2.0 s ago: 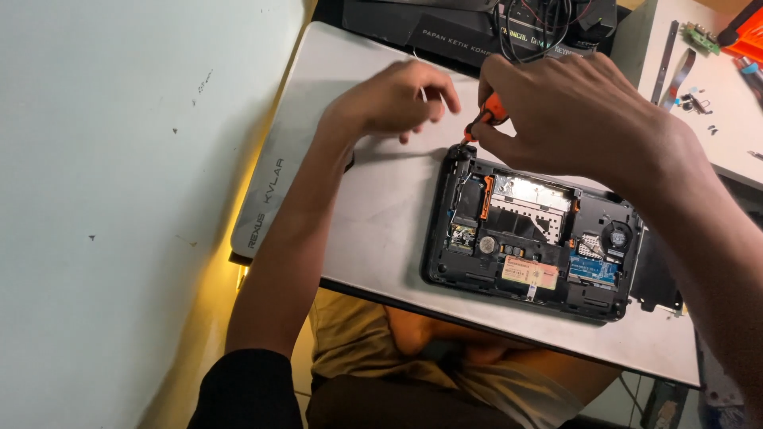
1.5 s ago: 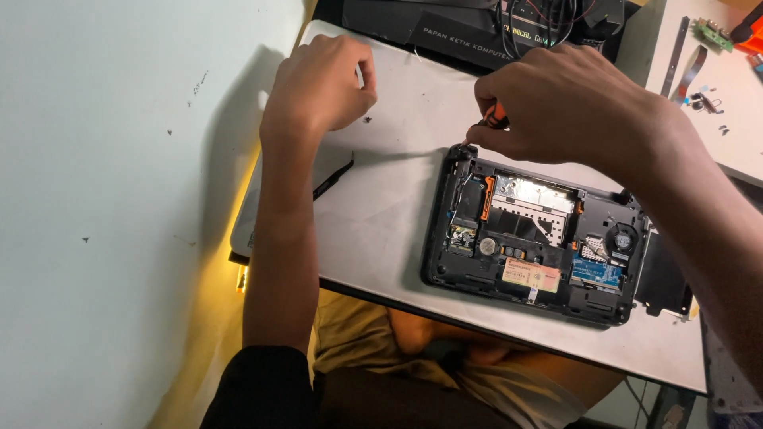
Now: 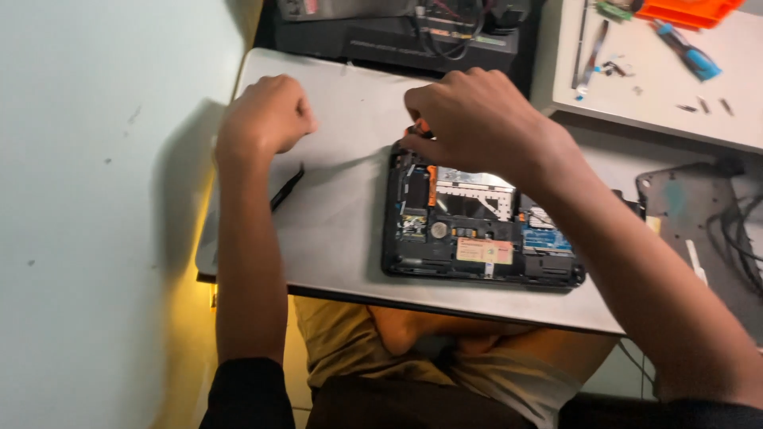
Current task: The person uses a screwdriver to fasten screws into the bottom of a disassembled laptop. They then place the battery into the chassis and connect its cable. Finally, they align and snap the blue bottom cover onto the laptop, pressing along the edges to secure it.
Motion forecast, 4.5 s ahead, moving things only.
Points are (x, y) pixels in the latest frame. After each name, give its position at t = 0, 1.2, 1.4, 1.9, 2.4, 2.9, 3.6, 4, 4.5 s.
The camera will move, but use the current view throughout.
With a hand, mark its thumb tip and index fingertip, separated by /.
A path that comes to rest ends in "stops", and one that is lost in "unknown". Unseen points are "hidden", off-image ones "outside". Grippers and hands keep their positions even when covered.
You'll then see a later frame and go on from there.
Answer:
orange and black screwdriver: (418, 129) (625, 123) (624, 121) (618, 124) (605, 120) (608, 112) (623, 121) (611, 126) (642, 134)
left hand: (296, 124)/(295, 138) (581, 129)/(565, 130) (560, 107)/(543, 115) (551, 92)/(555, 87) (545, 90)/(554, 83) (547, 95)/(557, 84) (556, 97)/(562, 92) (556, 101)/(559, 98) (562, 139)/(571, 135)
right hand: (407, 137)/(429, 127) (609, 113)/(617, 113) (609, 113)/(620, 113) (603, 121)/(610, 120) (592, 120)/(602, 112) (590, 118)/(611, 100) (606, 120)/(620, 112) (593, 126)/(613, 113) (636, 139)/(650, 129)

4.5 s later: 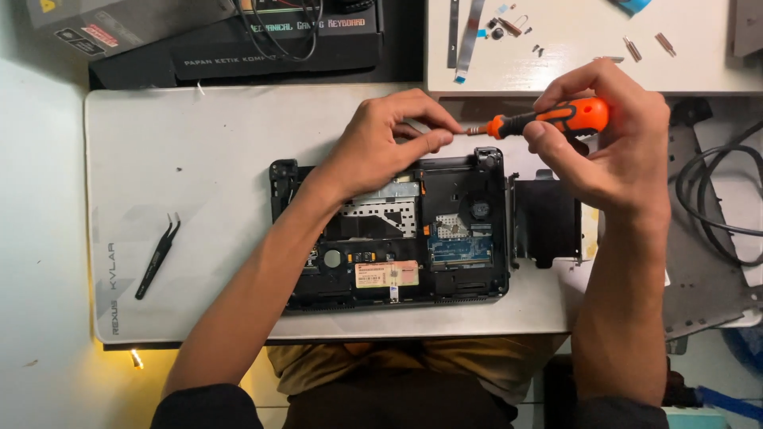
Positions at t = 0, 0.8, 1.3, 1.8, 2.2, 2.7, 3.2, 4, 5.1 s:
orange and black screwdriver: (539, 120) (603, 149) (589, 143) (581, 148) (585, 138) (576, 137) (585, 142) (557, 149) (557, 134)
left hand: (451, 137)/(460, 130) (477, 146)/(488, 142) (476, 147)/(490, 144) (472, 146)/(486, 144) (473, 152)/(487, 144) (478, 145)/(489, 138) (488, 162)/(497, 154) (497, 166)/(503, 159) (533, 183)/(533, 153)
right hand: (532, 127)/(548, 112) (600, 147)/(625, 127) (586, 147)/(605, 124) (578, 150)/(602, 126) (596, 134)/(603, 131) (575, 135)/(587, 116) (568, 128)/(589, 128) (532, 148)/(548, 144) (517, 120)/(582, 142)

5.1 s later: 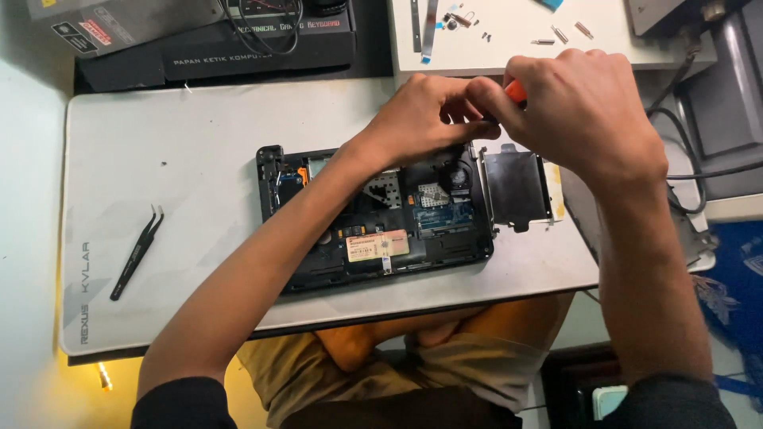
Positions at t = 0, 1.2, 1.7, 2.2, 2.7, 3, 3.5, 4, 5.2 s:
orange and black screwdriver: (511, 94) (498, 106) (486, 99) (499, 109) (493, 117) (492, 119) (481, 123) (487, 118) (496, 118)
left hand: (498, 137)/(494, 115) (485, 141)/(479, 120) (477, 126)/(469, 104) (485, 135)/(490, 120) (447, 107)/(475, 109) (450, 106)/(470, 118) (443, 154)/(434, 143) (427, 166)/(429, 142) (307, 135)/(327, 142)
right hand: (476, 83)/(532, 101) (459, 111)/(518, 97) (473, 110)/(485, 82) (475, 97)/(530, 91) (471, 137)/(516, 110) (483, 131)/(508, 118) (484, 138)/(497, 123) (474, 139)/(518, 132) (475, 143)/(485, 129)

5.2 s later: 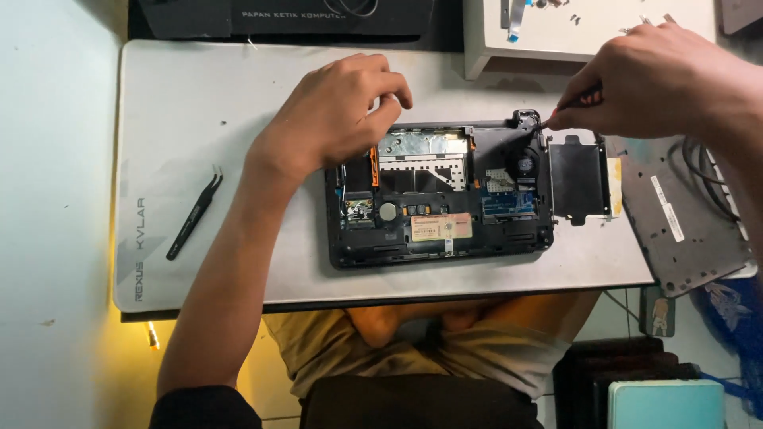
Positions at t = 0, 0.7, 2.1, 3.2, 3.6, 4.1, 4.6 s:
orange and black screwdriver: (578, 102) (338, 130) (503, 86) (495, 98) (496, 95) (492, 99) (488, 104)
tiny black screw: hidden hidden (435, 69) (432, 86) (431, 83) hidden hidden
left hand: (390, 101)/(402, 112) (166, 62)/(198, 80) (434, 93)/(439, 65) (426, 89)/(424, 91) (427, 87)/(421, 92) (426, 88)/(429, 87) (417, 92)/(425, 92)
right hand: (553, 127)/(562, 113) (329, 143)/(312, 115) (491, 85)/(478, 80) (476, 93)/(474, 85) (479, 95)/(478, 83) (478, 97)/(473, 84) (474, 103)/(470, 90)

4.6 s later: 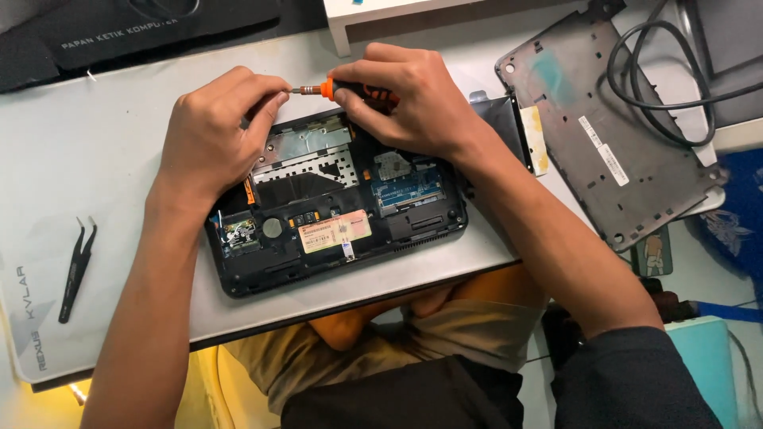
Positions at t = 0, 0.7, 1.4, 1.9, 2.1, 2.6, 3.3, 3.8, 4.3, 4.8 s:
orange and black screwdriver: (354, 92) (344, 106) (373, 95) (381, 86) (389, 68) (410, 57) (413, 165) (409, 184) (381, 217) (382, 220)
tiny black screw: hidden hidden hidden (301, 84) (307, 89) (348, 106) hidden hidden hidden hidden
left hand: (279, 94)/(288, 92) (282, 96)/(289, 93) (296, 101)/(293, 98) (298, 107)/(292, 77) unknown
right hand: (335, 94)/(330, 80) (325, 104)/(324, 90) (361, 103)/(355, 86) (380, 96)/(379, 72) (380, 79)/(389, 54) (431, 51)/(453, 69) (409, 181)/(406, 155) (402, 200)/(401, 180) (375, 236)/(389, 195) (371, 228)/(384, 182)

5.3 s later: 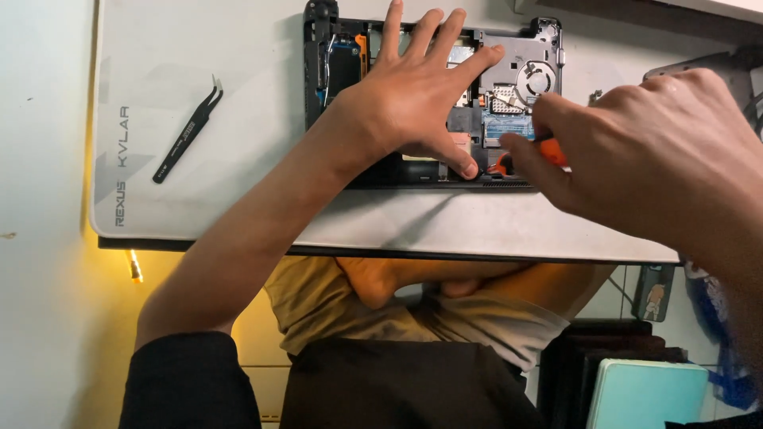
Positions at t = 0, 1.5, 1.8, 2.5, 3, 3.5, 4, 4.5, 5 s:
orange and black screwdriver: (531, 155) (530, 163) (525, 158) (544, 161) (560, 167) (648, 108) (639, 142) stops
laptop bottom cover: (721, 74) (721, 74) (721, 74) (721, 74) (721, 74) (721, 74) (721, 74) outside outside
left hand: (472, 181)/(499, 51) (477, 180)/(504, 49) (477, 180)/(503, 50) (469, 139)/(499, 53) (483, 126)/(493, 64) (487, 125)/(497, 76) (471, 127)/(484, 72) (471, 129)/(488, 71) (601, 248)/(634, 222)
right hand: (519, 134)/(575, 139) (505, 166)/(569, 167) (507, 171)/(555, 158) (513, 168)/(554, 168) (512, 171)/(546, 171) (602, 115)/(610, 91) (596, 159)/(623, 129) (694, 278)/(692, 259) (690, 277)/(695, 286)

